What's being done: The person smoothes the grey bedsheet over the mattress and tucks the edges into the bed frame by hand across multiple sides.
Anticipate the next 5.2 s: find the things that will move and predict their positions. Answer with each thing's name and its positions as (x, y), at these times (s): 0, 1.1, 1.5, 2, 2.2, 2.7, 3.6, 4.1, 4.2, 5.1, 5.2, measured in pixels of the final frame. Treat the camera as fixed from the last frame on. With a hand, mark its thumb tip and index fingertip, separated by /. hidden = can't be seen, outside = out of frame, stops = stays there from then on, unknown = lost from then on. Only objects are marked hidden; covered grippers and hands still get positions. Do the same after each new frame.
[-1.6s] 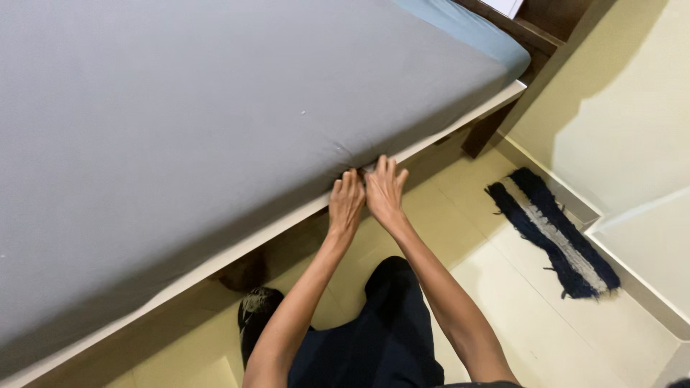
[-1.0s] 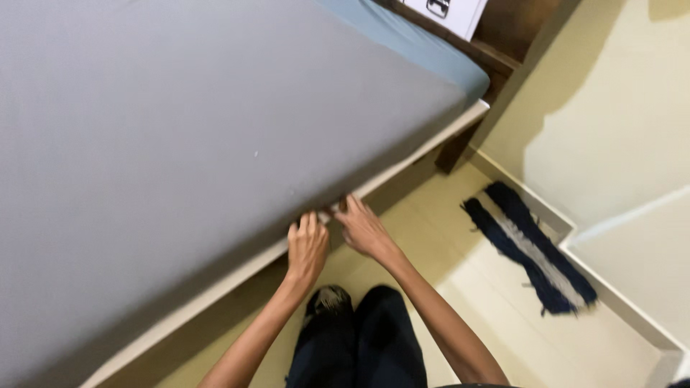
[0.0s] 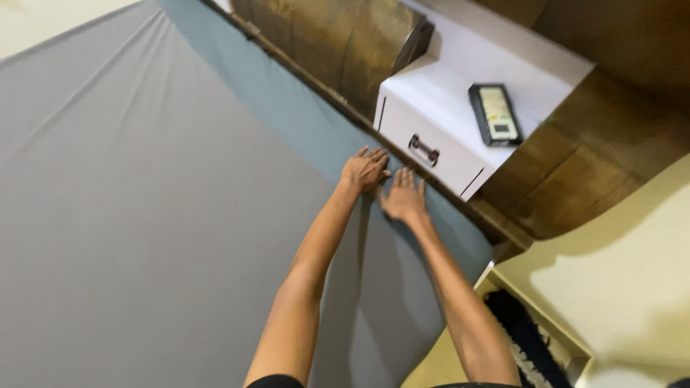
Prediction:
grey bedsheet with blue band: (183, 216) (174, 186) (173, 237) (153, 217) (154, 204) (165, 208) (155, 183) (165, 163) (168, 159) (151, 213) (153, 226)
left hand: (389, 174)/(385, 154) (406, 166)/(404, 147) (410, 175)/(404, 160) (352, 172)/(347, 154) (297, 132)/(284, 117) (315, 144)/(306, 121) (332, 148)/(321, 121) (333, 137)/(323, 121) (332, 135)/(323, 121) (340, 241)/(319, 222) (350, 291)/(324, 273)
right hand: (378, 183)/(401, 166) (387, 191)/(416, 162) (404, 204)/(422, 171) (408, 232)/(418, 204) (406, 241)/(417, 213) (375, 257)/(380, 227) (319, 178)/(332, 133) (323, 168)/(331, 143) (329, 186)/(338, 158) (326, 184)/(334, 153) (327, 181)/(335, 151)

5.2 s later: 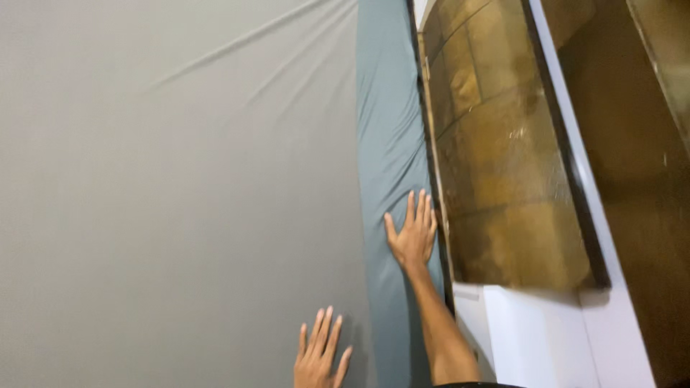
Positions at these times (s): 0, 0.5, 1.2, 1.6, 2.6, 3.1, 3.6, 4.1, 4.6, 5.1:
grey bedsheet with blue band: (210, 178) (194, 295) outside outside outside outside outside outside outside outside
left hand: (345, 341)/(333, 311) (356, 383)/(344, 353) outside/(412, 364) outside outside outside outside outside outside outside
right hand: (388, 215)/(415, 192) (329, 330)/(335, 290) (505, 378)/(526, 330) outside outside outside outside outside outside outside

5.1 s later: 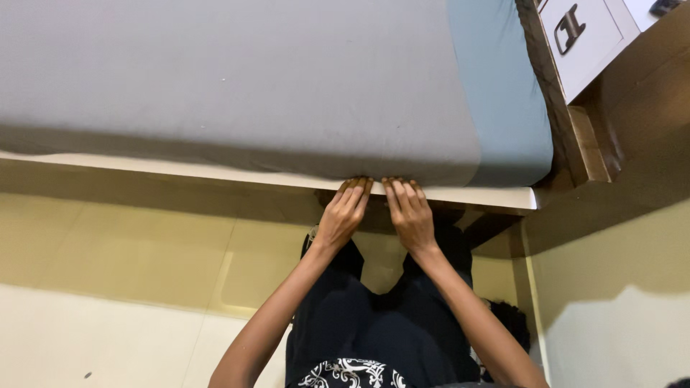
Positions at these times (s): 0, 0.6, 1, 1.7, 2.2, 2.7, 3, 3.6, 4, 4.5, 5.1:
grey bedsheet with blue band: (270, 84) (277, 84) (271, 68) (293, 65) (304, 70) (268, 73) (259, 67) (288, 18) outside (231, 32) (248, 59)
left hand: (359, 203)/(368, 177) (363, 210)/(365, 189) (364, 203)/(369, 178) (418, 203)/(431, 185) (435, 215)/(448, 188) (442, 214)/(454, 196) (364, 123)/(368, 116) (321, 79)/(322, 59) (304, 65)/(306, 43) (295, 51)/(304, 35) (277, 153)/(296, 133)
right hand: (390, 199)/(387, 178) (389, 205)/(386, 180) (388, 208)/(389, 183) (450, 210)/(467, 185) (466, 219)/(480, 202) (453, 210)/(463, 198) (409, 117)/(410, 112) (370, 89)/(379, 67) (352, 87)/(361, 66) (337, 66)/(350, 44) (303, 171)/(302, 139)

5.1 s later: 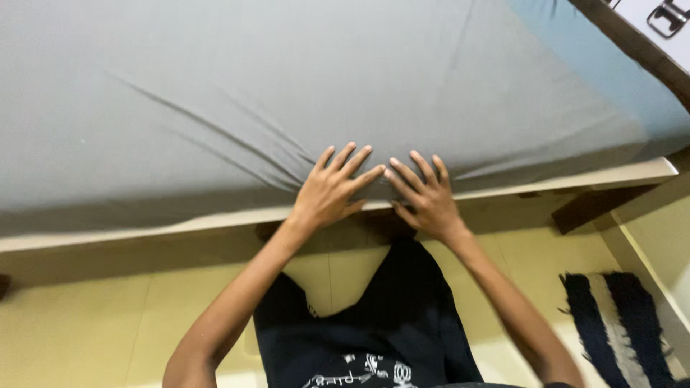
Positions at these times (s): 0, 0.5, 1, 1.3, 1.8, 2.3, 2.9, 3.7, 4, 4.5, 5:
grey bedsheet with blue band: (323, 102) (345, 106) (352, 115) (349, 119) (344, 123) (343, 123) (344, 128) (335, 122) (336, 118) (335, 116) (342, 111)
left hand: (363, 192)/(380, 166) (352, 229)/(365, 210) (357, 206)/(359, 198) (357, 224)/(358, 218) (341, 246)/(353, 238) (358, 225)/(358, 214) (355, 241)/(360, 218) (350, 224)/(353, 205) (355, 221)/(361, 208) (369, 197)/(355, 209) (372, 203)/(378, 195)
right hand: (391, 203)/(386, 171) (410, 223)/(414, 206) (423, 197)/(425, 193) (420, 205)/(425, 198) (422, 229)/(421, 225) (404, 227)/(417, 219) (397, 235)/(413, 216) (399, 227)/(407, 214) (392, 227)/(400, 194) (406, 225)/(407, 214) (450, 211)/(461, 195)

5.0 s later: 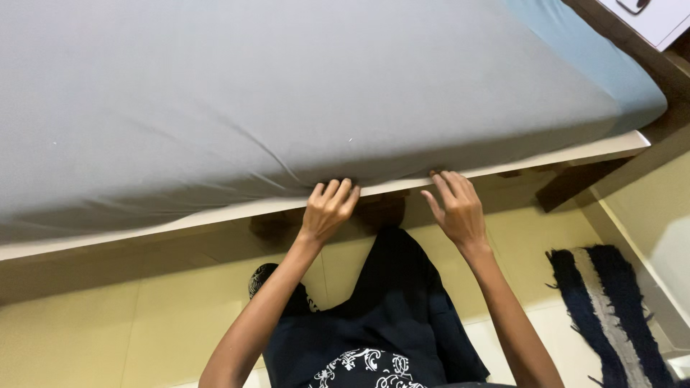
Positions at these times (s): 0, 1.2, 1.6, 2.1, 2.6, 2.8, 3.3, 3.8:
grey bedsheet with blue band: (307, 94) (303, 104) (311, 115) (314, 119) (310, 119) (312, 121) (309, 110) (319, 104)
left hand: (348, 190)/(353, 181) (345, 183)/(348, 181) (358, 215)/(356, 210) (363, 217)/(356, 203) (369, 223)/(356, 197) (368, 228)/(356, 200) (369, 221)/(365, 217) (374, 223)/(366, 191)
right hand: (427, 191)/(437, 175) (385, 182)/(384, 176) (389, 215)/(390, 210) (392, 216)/(394, 207) (375, 224)/(386, 197) (375, 224)/(395, 212) (388, 220)/(390, 212) (402, 192)/(393, 152)

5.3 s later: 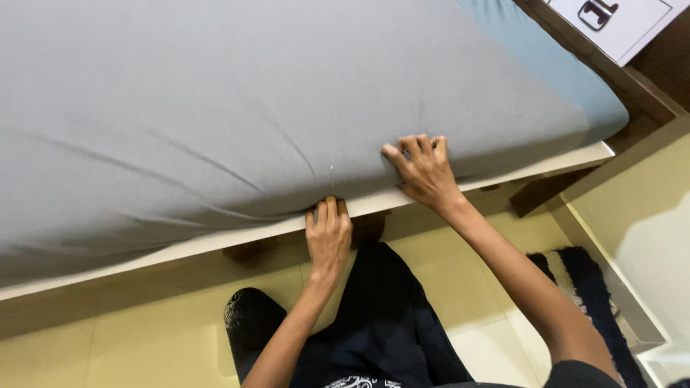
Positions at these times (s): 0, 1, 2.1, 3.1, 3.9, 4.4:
grey bedsheet with blue band: (280, 108) (288, 107) (309, 94) (306, 73) (299, 90) (249, 117)
left hand: (339, 219)/(335, 215) (342, 220)/(339, 204) (445, 157)/(459, 136) (465, 149)/(480, 132) (496, 140)/(502, 127) (427, 199)/(448, 181)
right hand: (406, 168)/(386, 148) (459, 180)/(449, 142) (460, 156)/(476, 128) (512, 146)/(519, 113) (504, 133)/(515, 112) (464, 167)/(480, 128)

